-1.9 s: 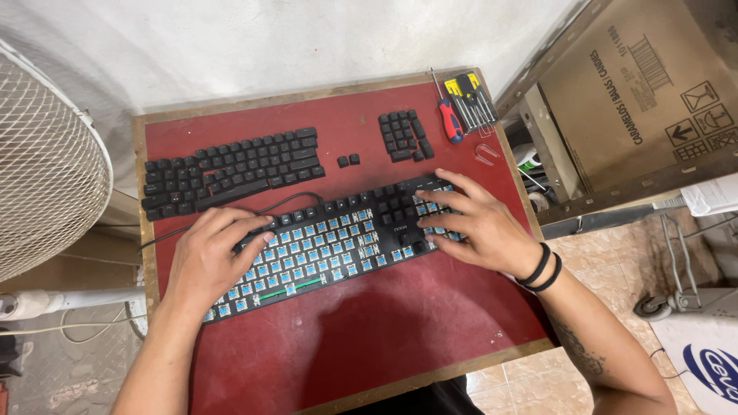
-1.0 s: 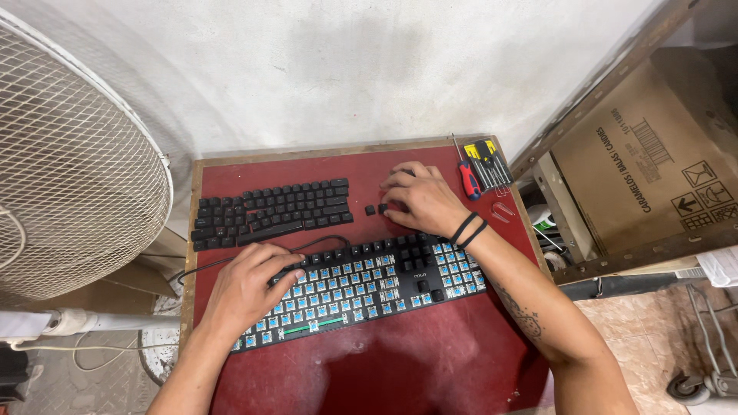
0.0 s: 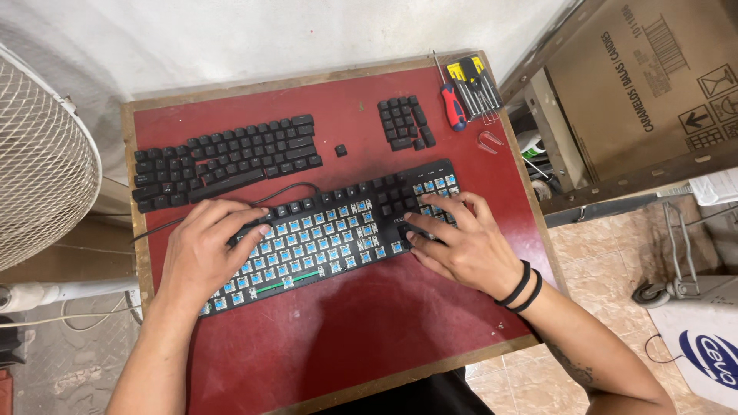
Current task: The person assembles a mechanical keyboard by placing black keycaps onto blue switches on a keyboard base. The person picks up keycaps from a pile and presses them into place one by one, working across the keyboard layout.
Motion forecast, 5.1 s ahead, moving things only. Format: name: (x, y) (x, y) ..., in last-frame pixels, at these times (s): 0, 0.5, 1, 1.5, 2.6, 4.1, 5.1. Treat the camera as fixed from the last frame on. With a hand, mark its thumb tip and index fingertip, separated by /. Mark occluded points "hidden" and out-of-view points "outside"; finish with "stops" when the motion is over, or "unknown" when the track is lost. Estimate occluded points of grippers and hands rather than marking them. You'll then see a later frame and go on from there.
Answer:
small black keycap: (340, 150) (340, 150) (340, 150) (340, 150) (339, 149) (393, 248) (394, 247)
right hand: (411, 248)/(413, 240) (414, 253)/(412, 244) (422, 256)/(412, 247) (421, 258)/(413, 248) (350, 160)/(348, 141) (395, 251)/(396, 241) (405, 259)/(401, 245)

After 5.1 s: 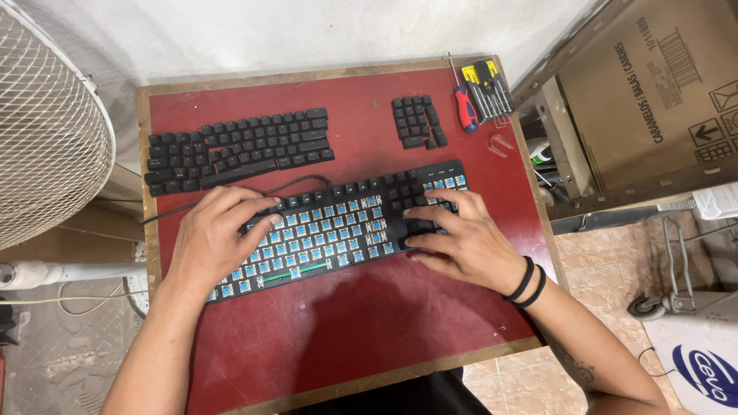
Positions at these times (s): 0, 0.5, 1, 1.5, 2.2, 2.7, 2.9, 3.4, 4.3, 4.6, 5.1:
long black keycap: (439, 136) (439, 136) (439, 136) (439, 136) (461, 147) (483, 197) (478, 213) stops
right hand: (413, 256)/(410, 242) (414, 259)/(409, 244) (416, 258)/(410, 242) (465, 165)/(460, 152) (463, 163)/(462, 157) (484, 215)/(480, 198) (481, 230)/(477, 214) (478, 233)/(470, 220) (483, 241)/(479, 218) stops

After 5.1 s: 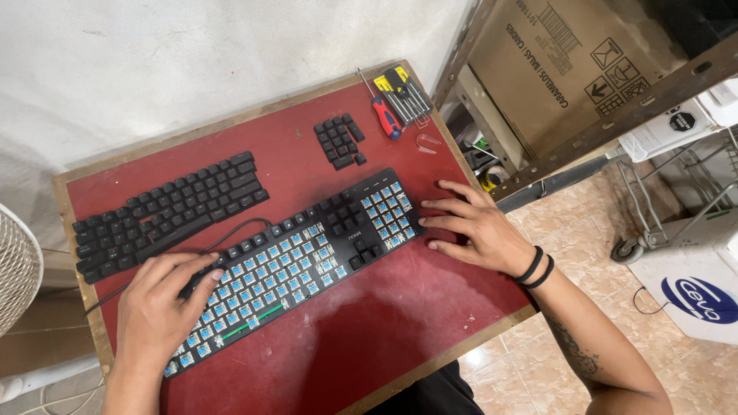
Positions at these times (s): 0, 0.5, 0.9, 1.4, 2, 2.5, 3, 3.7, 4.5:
long black keycap: (356, 131) (356, 131) (354, 132) (387, 157) (407, 200) stops
right hand: (430, 246)/(422, 226) (412, 186)/(404, 165) (368, 146)/(355, 125) (393, 168)/(395, 159) (415, 208)/(407, 192) (420, 208)/(406, 199) (423, 208)/(406, 199) (430, 204)/(411, 200) (429, 202)/(408, 195)

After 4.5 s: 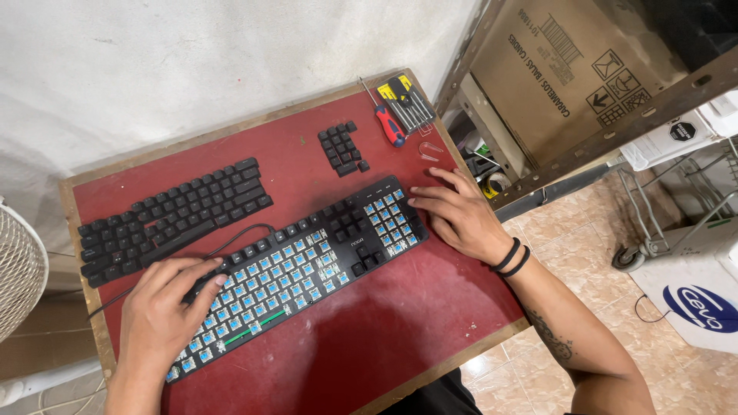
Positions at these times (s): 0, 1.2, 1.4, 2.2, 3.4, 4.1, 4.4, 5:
small black keycap: (351, 126) (349, 123) (347, 124) (395, 185) (397, 191) stops
right hand: (431, 209)/(411, 202) (356, 129)/(348, 116) (349, 128)/(346, 121) (402, 190)/(393, 183) (399, 191)/(397, 185) (394, 190)/(399, 176) (395, 192)/(399, 178) (395, 196)/(399, 180)

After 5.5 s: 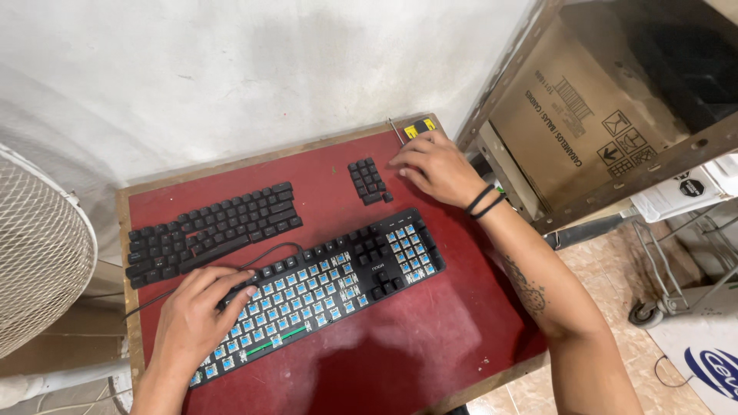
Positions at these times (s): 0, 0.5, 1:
small black keycap: (369, 161) (387, 167) (407, 196)
right hand: (401, 170)/(392, 166) (394, 171)/(392, 165) (411, 200)/(409, 195)

